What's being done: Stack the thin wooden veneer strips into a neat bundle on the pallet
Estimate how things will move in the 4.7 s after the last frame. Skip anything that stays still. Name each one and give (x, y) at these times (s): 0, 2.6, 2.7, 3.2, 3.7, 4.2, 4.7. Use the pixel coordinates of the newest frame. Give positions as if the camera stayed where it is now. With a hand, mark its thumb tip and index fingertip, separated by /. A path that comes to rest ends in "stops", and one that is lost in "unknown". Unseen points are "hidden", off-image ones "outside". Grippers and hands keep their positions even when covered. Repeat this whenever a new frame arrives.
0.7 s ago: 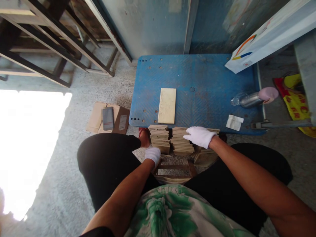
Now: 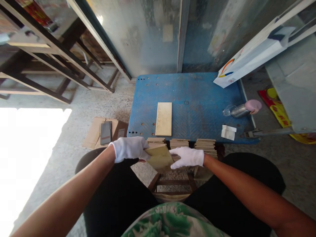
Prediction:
pale wooden veneer strip: (159, 159) (164, 114) stops
left hand: (149, 160)/(147, 159) (162, 113)/(162, 113) (162, 112)/(162, 113) (161, 113)/(157, 116) (173, 115)/(156, 109) (174, 116)/(158, 109) (173, 117)/(160, 108)
right hand: (172, 169)/(167, 157) (176, 122)/(174, 133) (176, 122)/(174, 133) (174, 125)/(173, 134) unknown

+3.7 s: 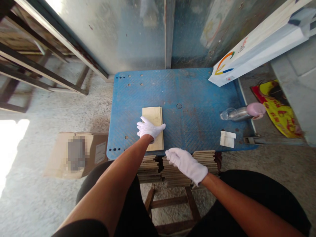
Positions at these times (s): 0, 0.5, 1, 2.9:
pale wooden veneer strip: (153, 128) (154, 128) (155, 130) (158, 138)
left hand: (165, 126)/(143, 118) (166, 126)/(146, 118) (164, 129)/(148, 117) (158, 203)/(150, 183)

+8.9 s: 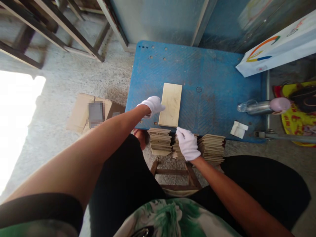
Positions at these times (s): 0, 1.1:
pale wooden veneer strip: (170, 105) (161, 110)
left hand: (166, 109)/(159, 105) (161, 126)/(158, 120)
right hand: (178, 132)/(176, 129) (166, 158)/(165, 150)

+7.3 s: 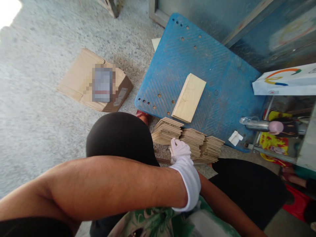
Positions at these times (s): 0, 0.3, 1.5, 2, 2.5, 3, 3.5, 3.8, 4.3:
tan wooden veneer strip: hidden hidden (175, 149) (208, 140) (204, 130) (205, 126) (201, 102) (195, 98) (190, 98)
right hand: (172, 148)/(172, 140) (171, 147)/(169, 140) (185, 146)/(185, 145) (244, 131)/(242, 126) (194, 137)/(218, 124) (190, 130)/(217, 117) (191, 101)/(210, 96) (183, 98)/(209, 94) (179, 96)/(203, 94)

